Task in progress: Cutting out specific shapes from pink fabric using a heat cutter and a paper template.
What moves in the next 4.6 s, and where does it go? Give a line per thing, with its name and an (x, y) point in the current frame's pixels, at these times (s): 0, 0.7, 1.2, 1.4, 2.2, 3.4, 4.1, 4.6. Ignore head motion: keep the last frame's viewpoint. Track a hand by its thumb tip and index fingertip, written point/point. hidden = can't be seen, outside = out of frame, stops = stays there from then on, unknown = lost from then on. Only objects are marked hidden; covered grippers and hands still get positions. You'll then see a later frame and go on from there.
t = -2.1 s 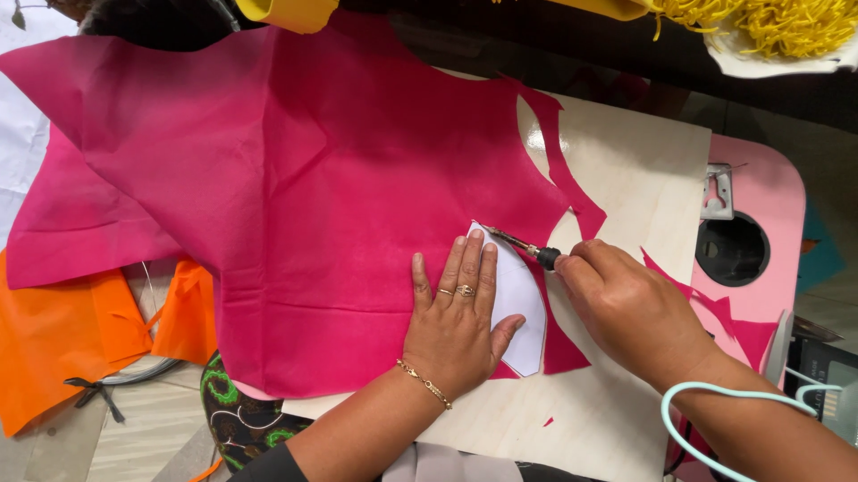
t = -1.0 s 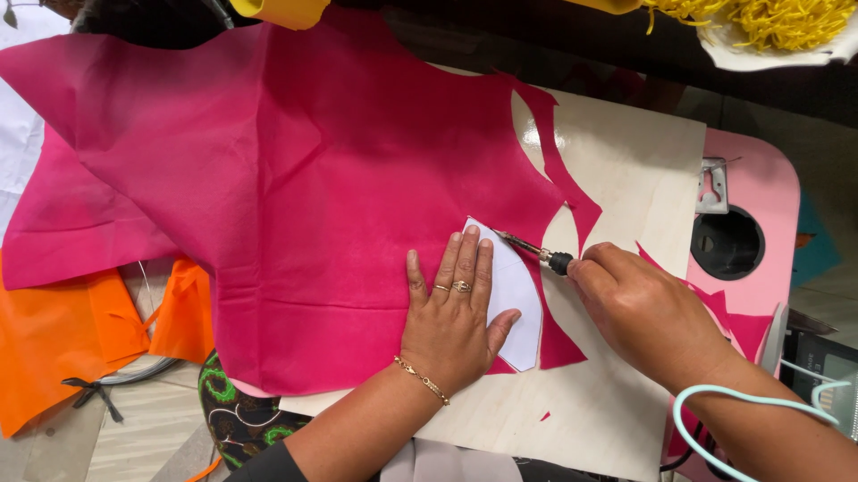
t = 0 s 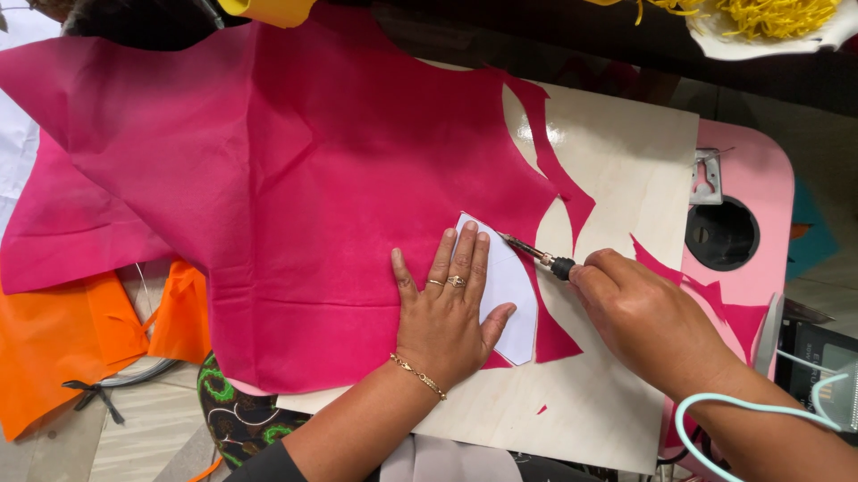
heat cutter with blue and black handle: (563, 268) (568, 277) (571, 282) (573, 285) (579, 297) (742, 222) (725, 197) (715, 226)
left hand: (513, 303)/(484, 234) (513, 303)/(483, 234) (512, 303)/(496, 239) (512, 303)/(496, 240) (512, 304)/(494, 241) (510, 306)/(494, 245) (455, 304)/(438, 243) (434, 308)/(415, 248)
right hand: (582, 291)/(586, 284) (586, 300)/(587, 291) (587, 305)/(591, 300) (589, 308)/(593, 304) (591, 324)/(595, 314) (742, 245)/(751, 246) (716, 218)/(736, 205) (631, 275)/(661, 245)

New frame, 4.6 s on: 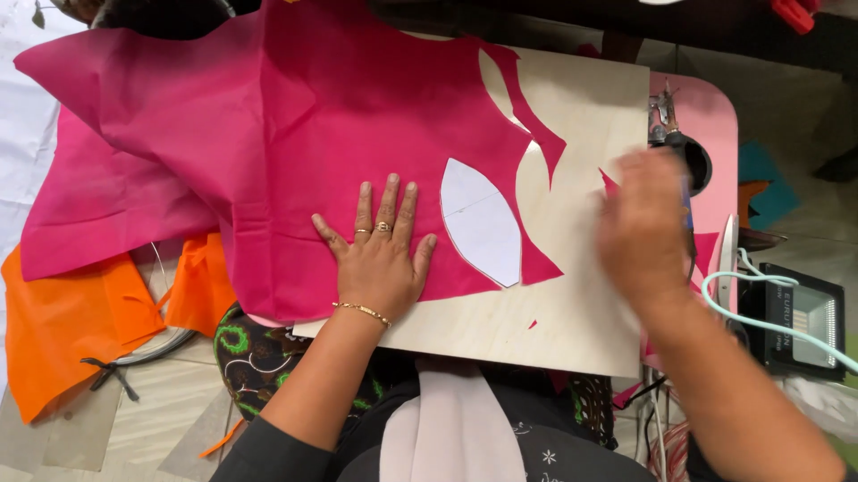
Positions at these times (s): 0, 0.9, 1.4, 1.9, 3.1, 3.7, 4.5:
white paper petal template: (481, 224) (500, 279) (496, 304) (490, 337) (419, 271) (422, 276) (520, 166)
large pink fabric sheet: (295, 165) (295, 165) (295, 165) (295, 165) (295, 165) (295, 165) (289, 199)
pink fabric petal: hidden hidden (532, 364) (510, 329) outside hidden hidden
left hand: (433, 238)/(413, 186) (429, 244)/(425, 209) (431, 248)/(435, 212) (486, 354)/(485, 335) (398, 276)/(401, 251) (400, 270)/(402, 254) (440, 237)/(436, 191)
right hand: (600, 186)/(622, 156) (493, 388)/(492, 339) (575, 395)/(582, 394) (573, 374)/(591, 353) outside (433, 306)/(453, 232) (544, 162)/(557, 135)

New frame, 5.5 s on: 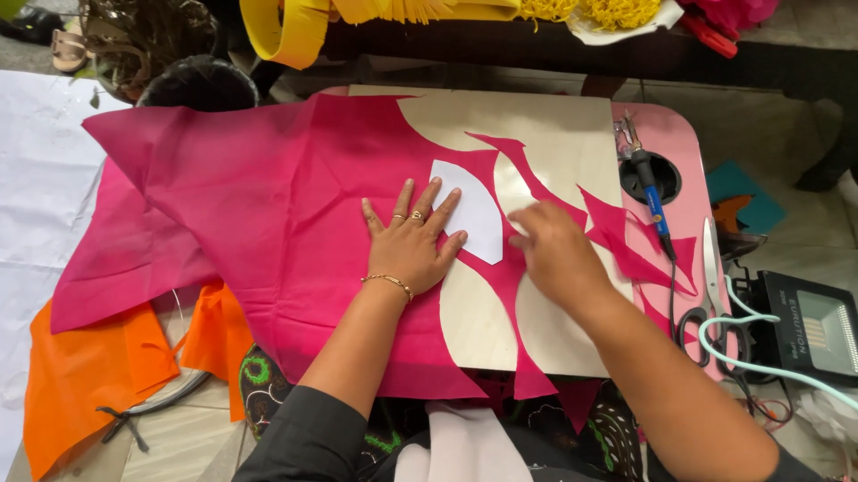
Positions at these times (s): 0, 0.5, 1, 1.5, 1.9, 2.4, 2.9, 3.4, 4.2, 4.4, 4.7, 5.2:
heat cutter with blue and black handle: (645, 173) (645, 173) (643, 169) (645, 168) (630, 184) (595, 210) (581, 219) (570, 219) (591, 192) (596, 189) (593, 197) (586, 204)
right hand: (516, 239)/(513, 220) (519, 264)/(507, 250) (645, 197)/(662, 178) (650, 197)/(659, 176) (635, 209)/(640, 182) (606, 244)/(592, 226) (593, 256)/(580, 236) (581, 250)/(571, 228) (596, 221)/(599, 188) (601, 220)/(604, 185) (598, 227)/(603, 194) (593, 234)/(594, 201)

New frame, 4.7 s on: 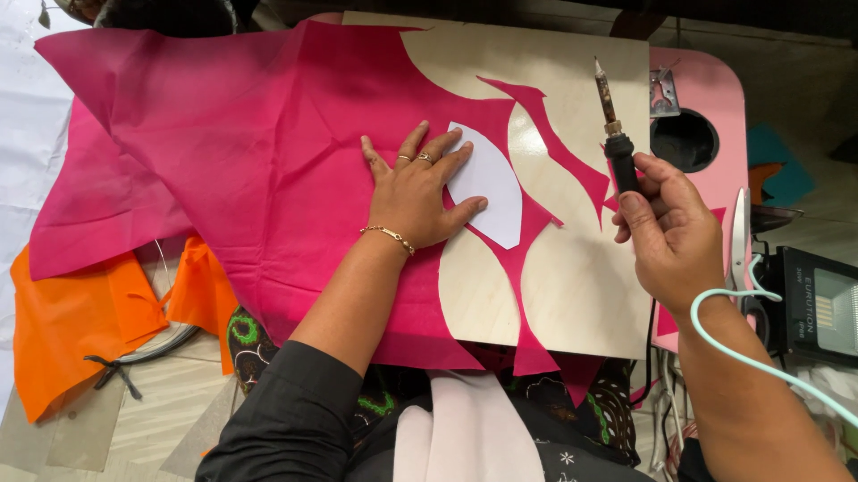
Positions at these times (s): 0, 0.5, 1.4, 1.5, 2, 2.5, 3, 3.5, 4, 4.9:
heat cutter with blue and black handle: (622, 162) (613, 170) (597, 175) (583, 176) (531, 146) (519, 133) (519, 134) (518, 125) stops
right hand: (627, 199)/(636, 159) (620, 206)/(625, 167) (605, 206)/(610, 172) (593, 202)/(594, 183) (548, 168)/(553, 158) (545, 151)/(541, 140) (548, 154)/(539, 139) (546, 139)/(545, 133) (547, 139)/(549, 134) (548, 135)/(553, 132)

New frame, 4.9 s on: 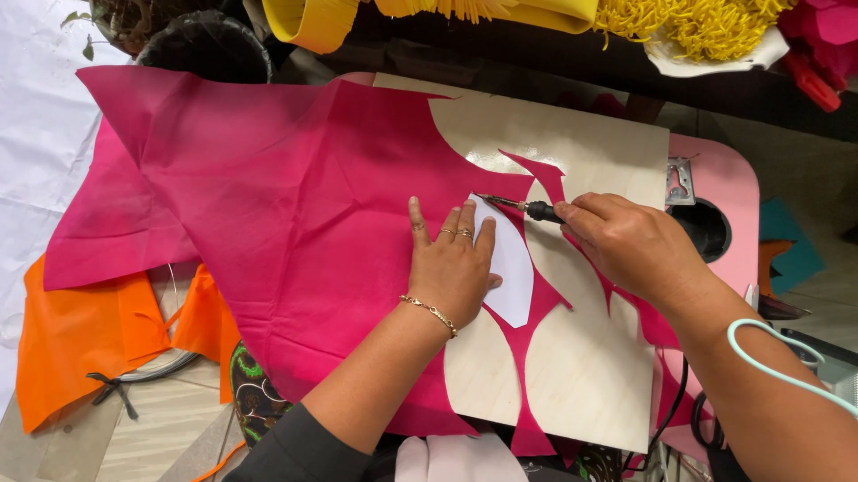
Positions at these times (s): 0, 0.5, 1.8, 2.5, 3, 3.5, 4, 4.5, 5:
heat cutter with blue and black handle: (543, 212) (548, 216) (566, 233) (570, 242) (572, 249) (575, 258) (571, 267) (572, 275) (570, 283)
left hand: (496, 278)/(488, 221) (496, 278)/(489, 222) (496, 277)/(491, 215) (508, 286)/(499, 220) (511, 290)/(507, 225) stops
right hand: (569, 225)/(574, 222) (574, 232)/(577, 226) (602, 254)/(589, 232) (601, 266)/(592, 240) (601, 272)/(596, 251) (601, 286)/(599, 258) (605, 293)/(598, 280) (607, 304)/(598, 285) (600, 319)/(596, 296)

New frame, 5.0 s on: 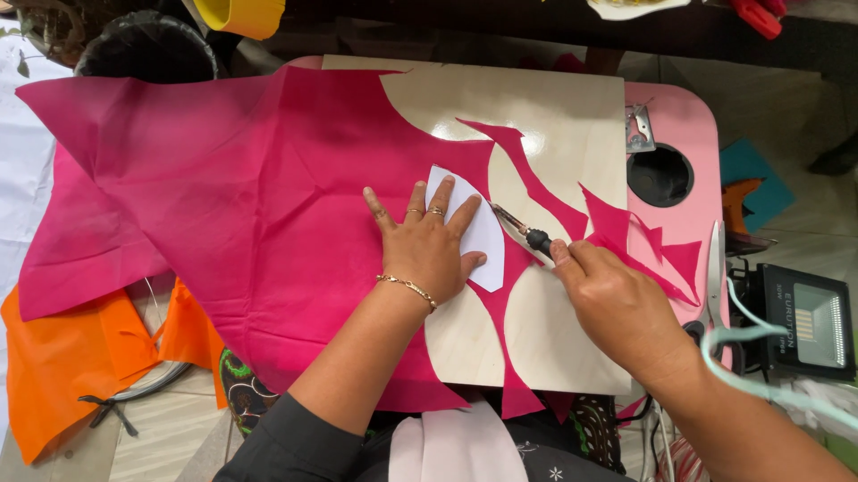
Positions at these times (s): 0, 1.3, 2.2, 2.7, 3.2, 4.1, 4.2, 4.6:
heat cutter with blue and black handle: (539, 241) (540, 256) (540, 264) (542, 270) (542, 277) (542, 290) (542, 292) (540, 298)
left hand: (479, 254)/(476, 197) (487, 265)/(479, 202) (488, 263)/(487, 211) (488, 264)/(489, 214) (490, 264)/(493, 218) (493, 273)/(496, 225) stops
right hand: (572, 273)/(566, 251) (571, 289)/(562, 269) (569, 300)/(562, 275) (574, 306)/(564, 283) (568, 317)/(564, 291) (570, 331)/(563, 308) (568, 332)/(560, 309) (565, 341)/(558, 316)

